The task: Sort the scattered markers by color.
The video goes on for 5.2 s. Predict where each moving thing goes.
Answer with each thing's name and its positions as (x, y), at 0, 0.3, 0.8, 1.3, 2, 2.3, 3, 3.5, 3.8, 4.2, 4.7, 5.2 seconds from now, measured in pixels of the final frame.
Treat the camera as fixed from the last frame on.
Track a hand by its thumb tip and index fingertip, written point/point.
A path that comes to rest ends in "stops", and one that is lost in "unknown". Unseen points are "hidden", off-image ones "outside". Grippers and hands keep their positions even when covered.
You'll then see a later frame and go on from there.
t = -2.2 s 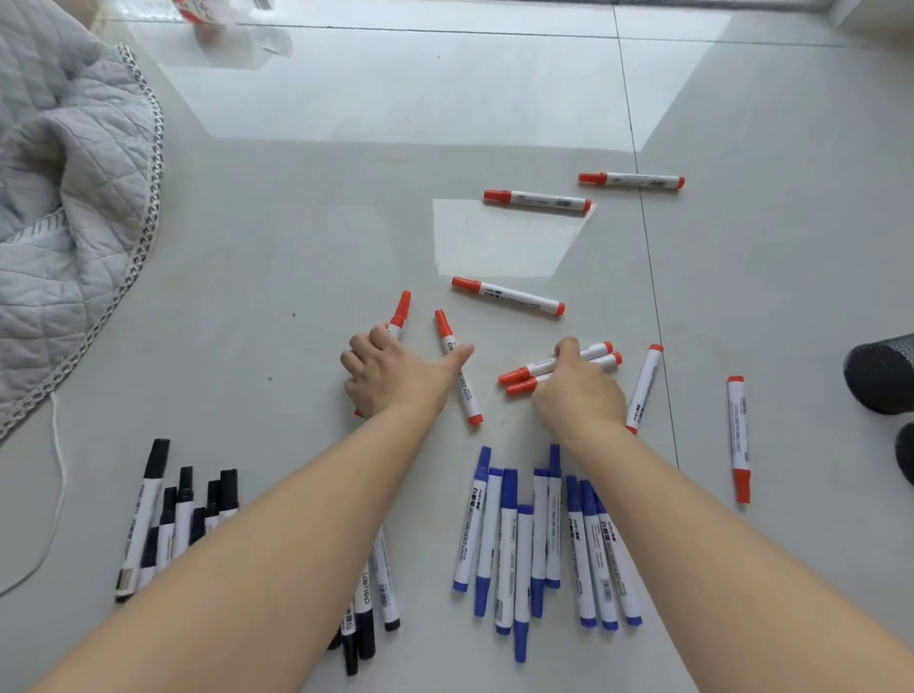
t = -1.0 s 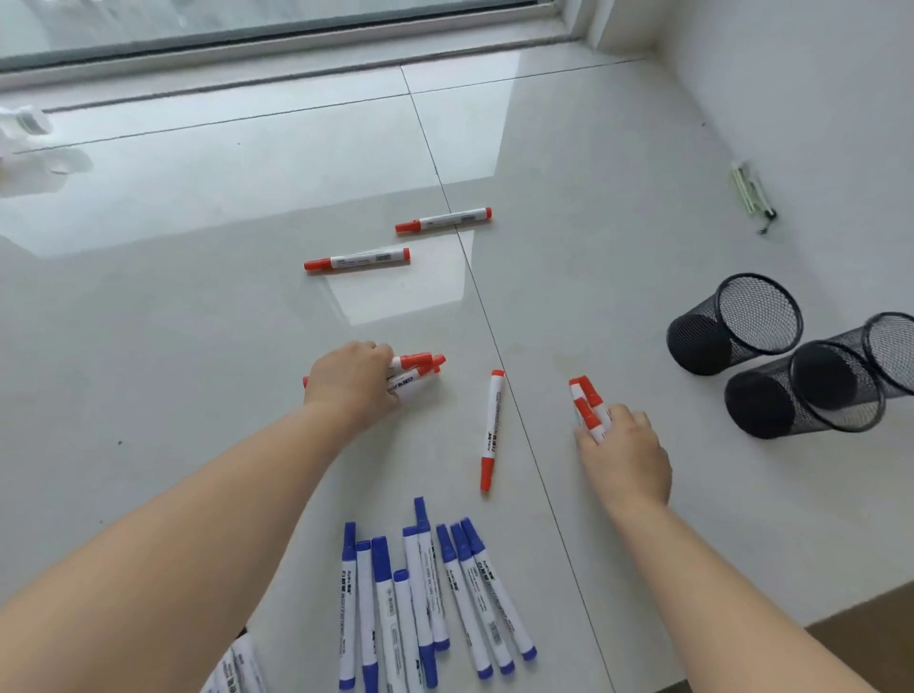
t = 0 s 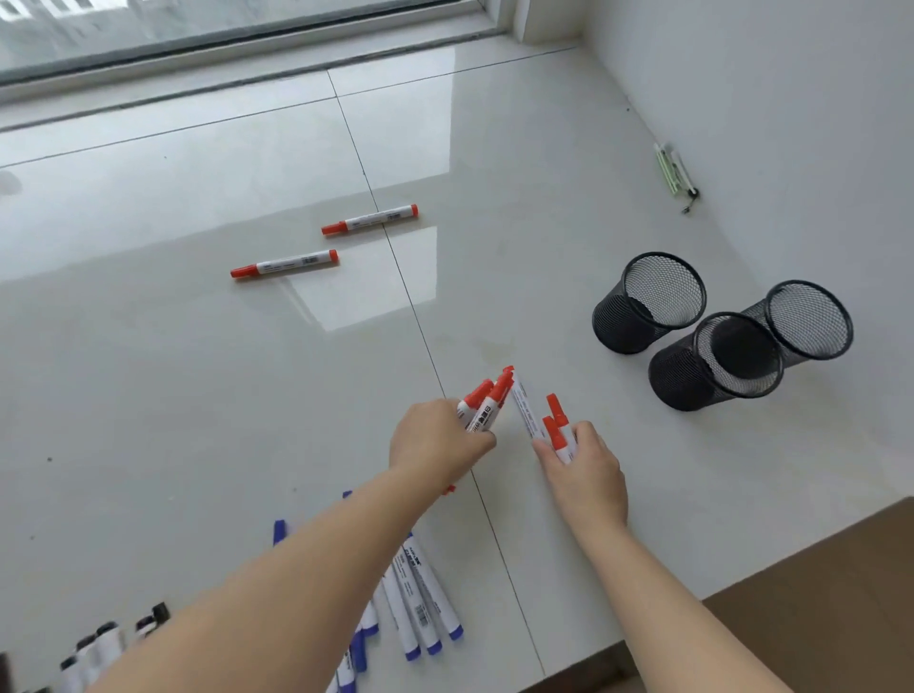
red-capped marker: (460, 414) (495, 516) (490, 530) (428, 542) (428, 542) (428, 542) (428, 542) hidden hidden hidden hidden hidden
red-capped marker: (481, 420) (496, 505) (500, 530) (463, 555) (463, 555) (463, 555) (463, 555) (463, 555) hidden hidden hidden hidden
red-capped marker: (478, 412) (490, 499) (503, 522) (485, 539) (485, 539) (485, 539) (485, 539) (485, 539) hidden hidden hidden hidden
pair of red-capped markers: (568, 447) (552, 517) (538, 520) (555, 512) stops
red-capped marker: (560, 450) (527, 541) (505, 498) (512, 500) (512, 500) (512, 500) (512, 500) (512, 500) (512, 500) (512, 500) hidden hidden
red-capped marker: (527, 412) (527, 412) (527, 412) (531, 425) (356, 235) (361, 235) (536, 407) (582, 460) (566, 466) (573, 460) stops
red-capped marker: (284, 264) (284, 264) (284, 264) (284, 264) (288, 266) (281, 273) (381, 464) (409, 498) (434, 499) (465, 498) (465, 482) (465, 482)
red-capped marker: (370, 220) (370, 220) (370, 220) (370, 220) (359, 218) (369, 231) (532, 422) (585, 476) (577, 473) (562, 468) (566, 480) (566, 480)
left hand: (481, 440)/(469, 439) (501, 500)/(505, 517) (500, 501)/(442, 480) (326, 362)/(302, 344) (281, 249)/(242, 277) (262, 256)/(246, 274) (388, 457)/(390, 466) (419, 502)/(412, 511) (461, 497)/(433, 494) (489, 512)/(440, 479) (522, 504)/(456, 465) (529, 512)/(478, 465)
right hand: (538, 435)/(560, 443) (525, 512)/(539, 494) (526, 515)/(537, 482) (565, 417)/(537, 410) (359, 244)/(360, 212) (367, 237)/(377, 223) (526, 411)/(528, 426) (584, 477)/(582, 477) (576, 480)/(574, 436) (560, 489)/(559, 439) (531, 492)/(537, 434) (549, 499)/(551, 447)

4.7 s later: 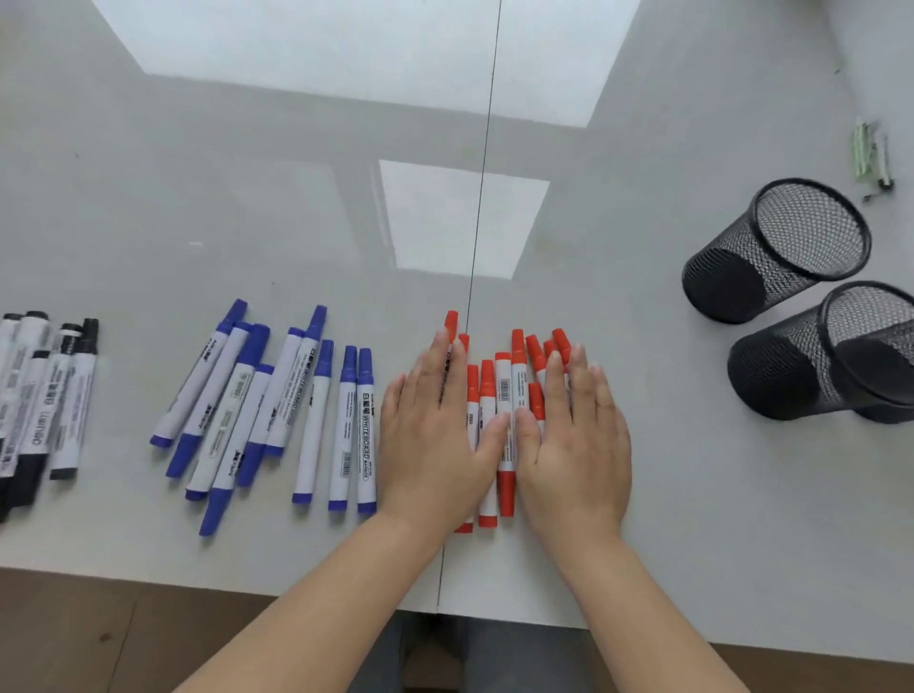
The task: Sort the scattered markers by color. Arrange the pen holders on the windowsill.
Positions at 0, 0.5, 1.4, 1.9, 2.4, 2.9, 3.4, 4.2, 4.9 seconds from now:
black mesh pen holder: (774, 250) (774, 250) (774, 250) (774, 250) (739, 257) (463, 215) (401, 208) (394, 210) (394, 210)
black mesh pen holder: (825, 353) (825, 353) (825, 353) (836, 346) (832, 346) (608, 251) (553, 228) (545, 223) (545, 223)
black mesh pen holder: (883, 374) (883, 374) (883, 374) (883, 374) (883, 374) (883, 374) (883, 374) (883, 374) (793, 301)
left hand: (504, 405)/(450, 327) (509, 425)/(475, 344) (663, 331)/(636, 258) (749, 298)/(722, 202) (754, 307)/(711, 230) (491, 259)/(429, 195) (431, 250)/(369, 191) (631, 372)/(599, 309) (643, 378)/(608, 314)
right hand: (522, 403)/(560, 348) (539, 422)/(570, 370) (756, 428)/(842, 413) (745, 362)/(881, 364) (746, 359)/(869, 364) (554, 276)/(634, 240) (507, 256)/(577, 221) (832, 415)/(893, 415) (735, 314)/(823, 304)

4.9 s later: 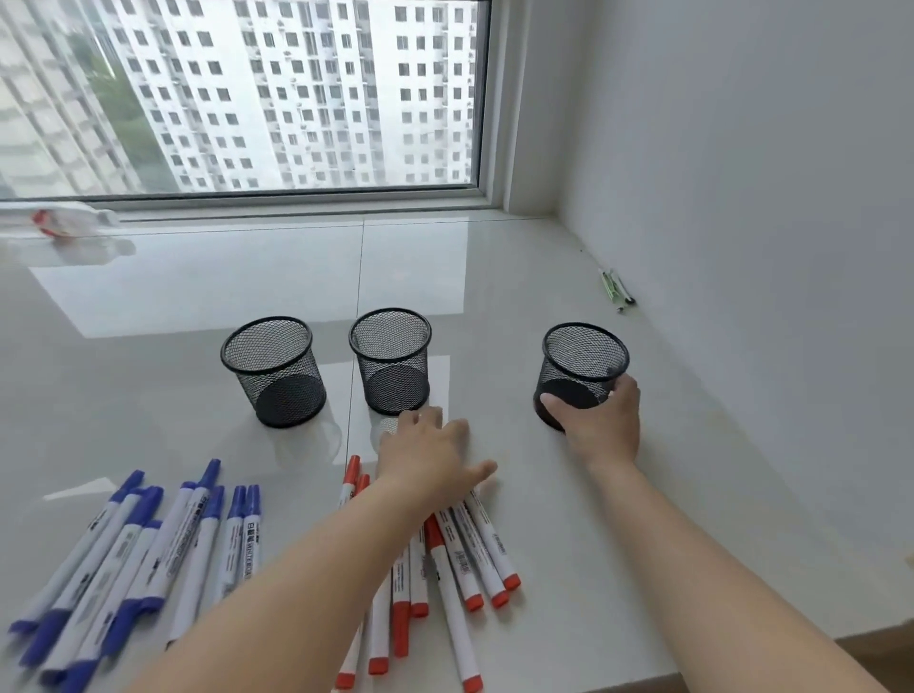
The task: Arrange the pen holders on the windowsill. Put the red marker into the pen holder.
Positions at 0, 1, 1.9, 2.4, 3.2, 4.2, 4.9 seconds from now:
black mesh pen holder: (578, 374) (506, 381) stops
bunch of red-capped markers: hidden (352, 545) (346, 545) (337, 524) (440, 281) (480, 326) (497, 366)
pair of red-capped markers: (486, 540) (486, 540) (483, 505) (490, 480) (580, 276) (526, 366) (525, 369)
left hand: (492, 454)/(461, 416) (391, 503)/(347, 460) (365, 510)/(324, 494) (346, 493)/(318, 506) (466, 243)/(459, 263) (503, 305)/(501, 306) (388, 435)/(408, 426)
right hand: (545, 392)/(603, 373) (485, 470)/(498, 445) (457, 492)/(488, 484) (479, 485)/(498, 487) (557, 259)/(549, 297) (521, 310)/(535, 306) (479, 465)/(484, 450)

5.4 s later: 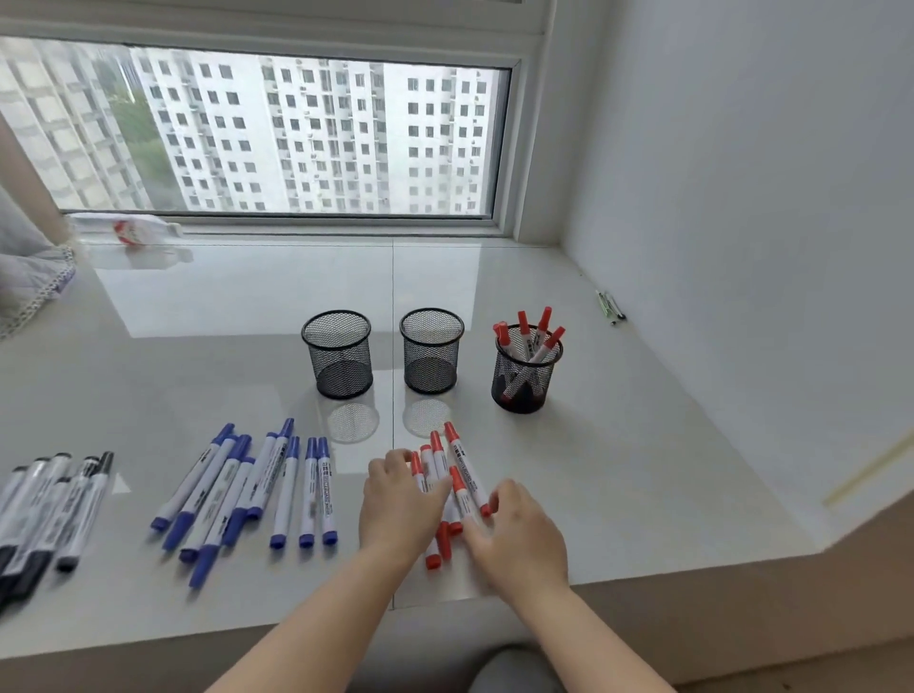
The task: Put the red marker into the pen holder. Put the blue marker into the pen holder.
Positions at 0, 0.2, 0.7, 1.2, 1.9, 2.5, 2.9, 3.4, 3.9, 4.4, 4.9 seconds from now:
pair of red-capped markers: (467, 486) (475, 489) (477, 468) (478, 462) (515, 462) (623, 304) (562, 341) (586, 351) (575, 363) stops
left hand: (445, 469)/(405, 449) (456, 474)/(408, 449) (435, 464)/(387, 454) (408, 473)/(391, 459) (423, 437)/(416, 441) (523, 249)/(522, 262) (530, 278)/(523, 296) (550, 331)/(550, 329) (558, 342)/(552, 340) (498, 366)/(489, 333) (259, 452)/(269, 441)
right hand: (464, 504)/(491, 507) (471, 504)/(492, 494) (460, 469)/(480, 449) (470, 455)/(489, 454) (504, 456)/(514, 470) (606, 295)/(586, 308) (549, 333)/(548, 350) (570, 338)/(573, 358) (567, 352)/(574, 354) (548, 373)/(556, 369) (354, 467)/(355, 461)

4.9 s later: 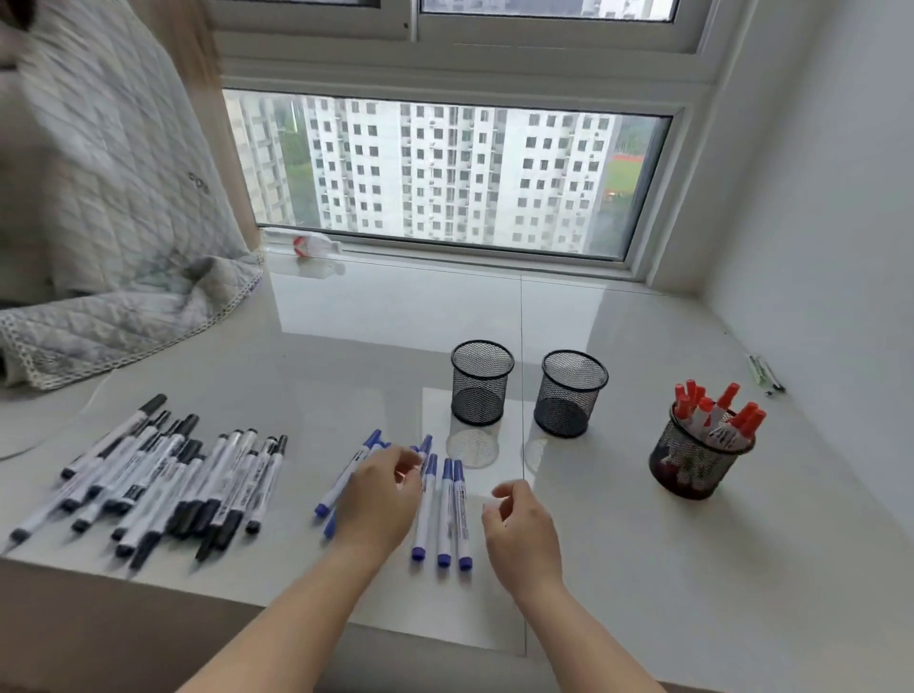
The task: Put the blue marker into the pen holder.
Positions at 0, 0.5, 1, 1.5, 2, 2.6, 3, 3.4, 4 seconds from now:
black mesh pen holder: (570, 393) (570, 393) (570, 393) (570, 393) (570, 393) (570, 406) (600, 443) (614, 455) (614, 455)
pair of blue-capped markers: (347, 476) (348, 474) (352, 464) (368, 431) (518, 322) (545, 350) (576, 387) (600, 423) (600, 423)
bunch of blue-capped markers: (444, 513) (445, 502) (462, 492) (498, 482) (634, 341) (607, 362) (636, 394) (631, 425) (631, 425)
left hand: (411, 465)/(419, 456) (362, 464)/(338, 452) (356, 463)/(337, 467) (376, 424)/(374, 450) (538, 316)/(537, 345) (561, 332)/(568, 353) (597, 382)/(598, 393) (586, 390)/(582, 373) (396, 464)/(383, 444)
right hand: (491, 498)/(491, 492) (431, 478)/(468, 468) (453, 489)/(475, 479) (490, 496)/(494, 499) (609, 329)/(618, 342) (578, 358)/(578, 370) (602, 387)/(618, 396) (639, 387)/(644, 370) (459, 459)/(455, 441)

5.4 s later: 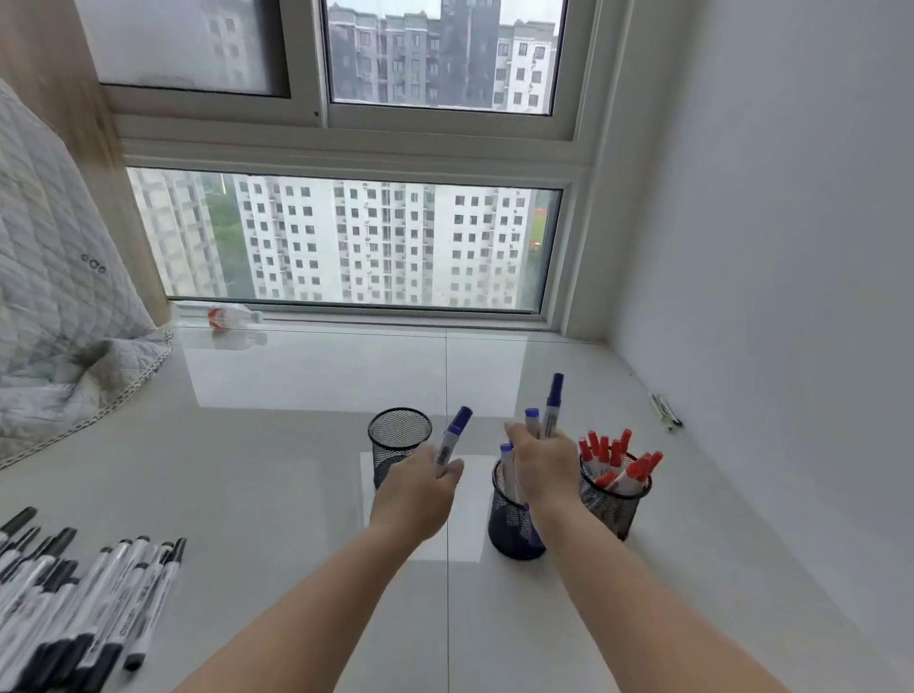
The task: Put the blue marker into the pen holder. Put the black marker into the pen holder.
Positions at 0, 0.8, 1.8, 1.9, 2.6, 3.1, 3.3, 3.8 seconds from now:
black mesh pen holder: (398, 443) (398, 443) (398, 443) (398, 443) (405, 453) (406, 509) (394, 510) (394, 510)
pair of blue-capped markers: (443, 454) (497, 468) (531, 479) stops
pair of blue-capped markers: (543, 429) (561, 474) (574, 495) stops
left hand: (453, 454)/(443, 470) (512, 447)/(514, 456) (343, 557)/(325, 523) (317, 574)/(295, 536) (308, 581)/(289, 540) (300, 579)/(285, 543) (216, 586)/(220, 557) (67, 598)/(51, 585)
right hand: (509, 423)/(514, 439) (542, 449)/(546, 453) (403, 493)/(414, 461) (390, 494)/(417, 462) (380, 469)/(432, 444) (377, 534)/(437, 492) (349, 532)/(417, 481) (146, 605)/(200, 565)

